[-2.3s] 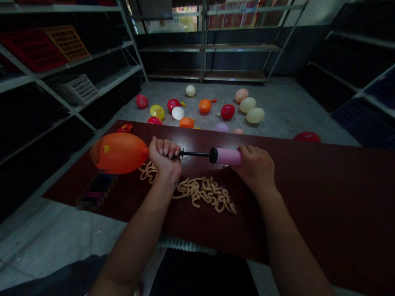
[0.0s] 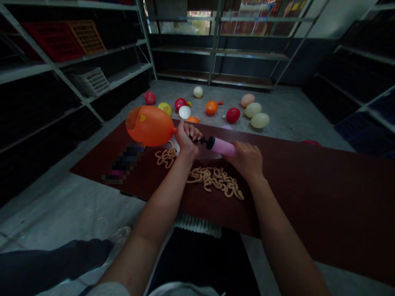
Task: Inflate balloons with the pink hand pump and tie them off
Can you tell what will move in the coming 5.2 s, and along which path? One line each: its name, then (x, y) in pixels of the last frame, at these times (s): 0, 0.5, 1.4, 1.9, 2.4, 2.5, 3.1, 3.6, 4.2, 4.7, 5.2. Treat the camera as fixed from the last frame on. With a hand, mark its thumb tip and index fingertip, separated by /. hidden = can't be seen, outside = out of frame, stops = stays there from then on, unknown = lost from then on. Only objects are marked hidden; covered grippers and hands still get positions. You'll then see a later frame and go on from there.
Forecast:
orange printed balloon: (150, 126) (142, 73) (149, 94) (137, 95) (124, 82) (127, 83) (160, 107) (145, 90) (122, 96) (150, 102) (124, 91)
pink hand pump: (220, 146) (243, 137) (221, 114) (246, 120) (246, 121) (247, 119) (230, 117) (227, 115) (247, 108) (231, 116) (233, 110)
left hand: (184, 120)/(186, 134) (183, 80)/(186, 96) (182, 82)/(182, 94) (166, 78)/(164, 91) (158, 75)/(155, 87) (159, 75)/(158, 88) (193, 91)/(194, 104) (176, 86)/(176, 97) (159, 78)/(162, 93) (190, 83)/(193, 101) (167, 80)/(164, 91)
right hand: (226, 154)/(232, 148) (245, 145)/(250, 142) (226, 128)/(229, 119) (251, 137)/(251, 130) (253, 137)/(251, 129) (254, 134)/(253, 127) (237, 126)/(238, 117) (232, 126)/(234, 118) (253, 120)/(255, 110) (236, 123)/(239, 113) (240, 121)/(242, 111)

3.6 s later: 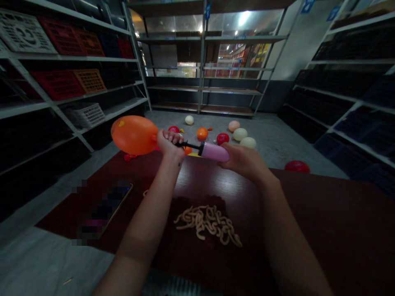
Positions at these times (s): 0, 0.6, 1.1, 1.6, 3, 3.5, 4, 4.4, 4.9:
orange printed balloon: (135, 135) (111, 144) (139, 148) (114, 139) (128, 139) (113, 140) (129, 145) (138, 141) (90, 144)
pink hand pump: (214, 152) (231, 147) (218, 154) (219, 149) (211, 151) (217, 149) (218, 152) (214, 152) (232, 147)
left hand: (166, 129)/(165, 138) (149, 124)/(152, 137) (177, 127)/(180, 144) (156, 125)/(153, 135) (168, 125)/(168, 138) (155, 124)/(154, 135) (173, 125)/(177, 143) (173, 128)/(173, 140) (139, 118)/(142, 134)
right hand: (220, 162)/(221, 154) (239, 156)/(239, 147) (223, 160)/(225, 150) (227, 158)/(227, 148) (219, 156)/(220, 146) (224, 155)/(224, 144) (225, 156)/(227, 144) (219, 159)/(221, 149) (239, 153)/(242, 146)

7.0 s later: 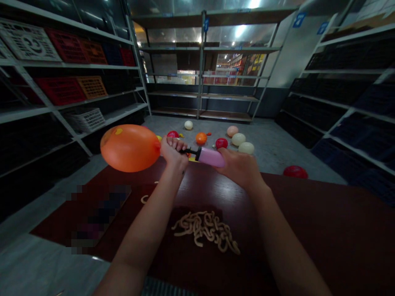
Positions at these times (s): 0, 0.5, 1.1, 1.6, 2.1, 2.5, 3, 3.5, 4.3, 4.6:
orange printed balloon: (130, 148) (90, 147) (137, 154) (142, 148) (123, 147) (151, 151) (124, 134) (102, 150) (122, 133) (97, 154)
pink hand pump: (211, 157) (227, 153) (212, 158) (217, 166) (225, 164) (223, 169) (218, 167) (227, 157) (217, 161) (220, 158)
left hand: (169, 135)/(169, 145) (136, 124)/(138, 140) (172, 132)/(174, 147) (165, 142)/(161, 147) (153, 130)/(166, 145) (185, 142)/(190, 155) (159, 125)/(160, 140) (149, 127)/(154, 140) (161, 130)/(162, 142) (140, 128)/(141, 139)
right hand: (216, 162)/(220, 156) (233, 158)/(236, 149) (217, 164)/(221, 155) (223, 177)/(224, 172) unknown

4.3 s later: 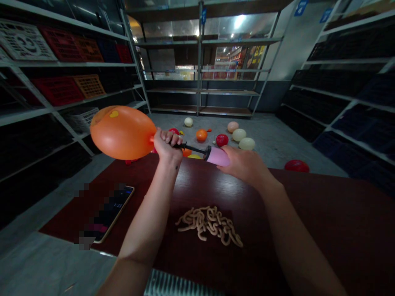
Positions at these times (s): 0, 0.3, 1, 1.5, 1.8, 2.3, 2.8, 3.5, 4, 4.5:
orange printed balloon: (123, 132) (99, 154) (137, 149) (95, 141) (105, 138) (136, 145) (128, 139) (116, 145) (128, 143) (117, 125)
pink hand pump: (218, 157) (221, 155) (218, 158) (219, 156) (229, 157) (220, 158) (212, 159) (222, 158) (209, 161) (215, 162)
left hand: (161, 128)/(162, 140) (141, 126)/(142, 138) (178, 127)/(182, 147) (146, 121)/(148, 138) (151, 123)/(155, 138) (181, 128)/(185, 148) (162, 120)/(172, 142) (162, 125)/(168, 145) (175, 124)/(177, 145) (152, 123)/(153, 138)
right hand: (221, 163)/(222, 154) (224, 161)/(226, 153) (222, 162)/(222, 155) (220, 165)/(221, 152) (232, 164)/(234, 155) (224, 162)/(226, 156) (214, 165)/(215, 158) (222, 164)/(224, 151) (215, 166)/(210, 149) (219, 170)/(213, 156)

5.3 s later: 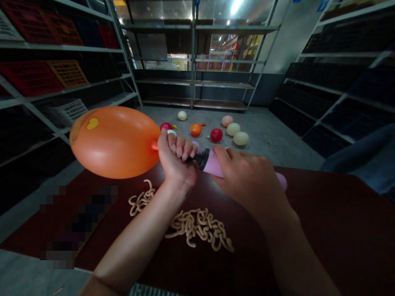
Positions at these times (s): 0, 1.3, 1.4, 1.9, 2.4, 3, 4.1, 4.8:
orange printed balloon: (115, 142) (82, 146) (87, 144) (63, 132) (47, 139) (104, 134) (100, 149) (76, 129)
pink hand pump: (215, 164) (214, 158) (206, 162) (209, 161) (216, 157) (203, 161) (213, 164) (205, 166)
left hand: (164, 118)/(170, 152) (149, 116)/(159, 145) (155, 117)/(162, 146) (133, 116)/(136, 136) (130, 116)/(137, 139) (156, 123)/(159, 142) (163, 120)/(170, 148) (141, 109)/(141, 136)
right hand: (215, 166)/(215, 152) (213, 162)/(214, 151) (207, 165)/(209, 153) (207, 168)/(210, 148) (214, 163)/(218, 150) (201, 166)/(207, 155) (210, 169)/(216, 155) (202, 176)/(208, 165)

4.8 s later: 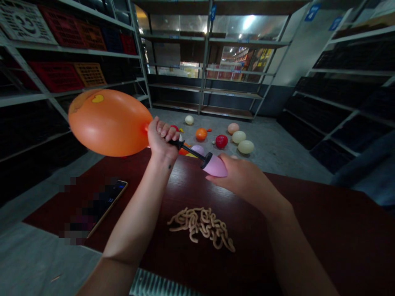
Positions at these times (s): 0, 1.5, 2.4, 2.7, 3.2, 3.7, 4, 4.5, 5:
orange printed balloon: (110, 123) (102, 134) (145, 135) (117, 121) (98, 125) (122, 131) (142, 134) (101, 131) (108, 128)
pink hand pump: (214, 165) (221, 167) (215, 164) (217, 165) (226, 165) (219, 165) (214, 165) (224, 163) (223, 161)
left hand: (162, 110)/(160, 133) (152, 116)/(150, 132) (182, 128)/(184, 144) (167, 120)/(166, 136) (151, 115)/(152, 132) (182, 122)/(185, 146) (184, 119)/(182, 144) (156, 115)/(153, 133) (163, 119)/(166, 138)
right hand: (210, 175)/(216, 166) (213, 179)/(219, 169) (211, 170)/(217, 159) (210, 174)/(216, 164) (218, 172)/(220, 162) (212, 171)/(217, 155) (207, 172)/(215, 162) (218, 173)/(222, 159) (217, 167)/(222, 153)

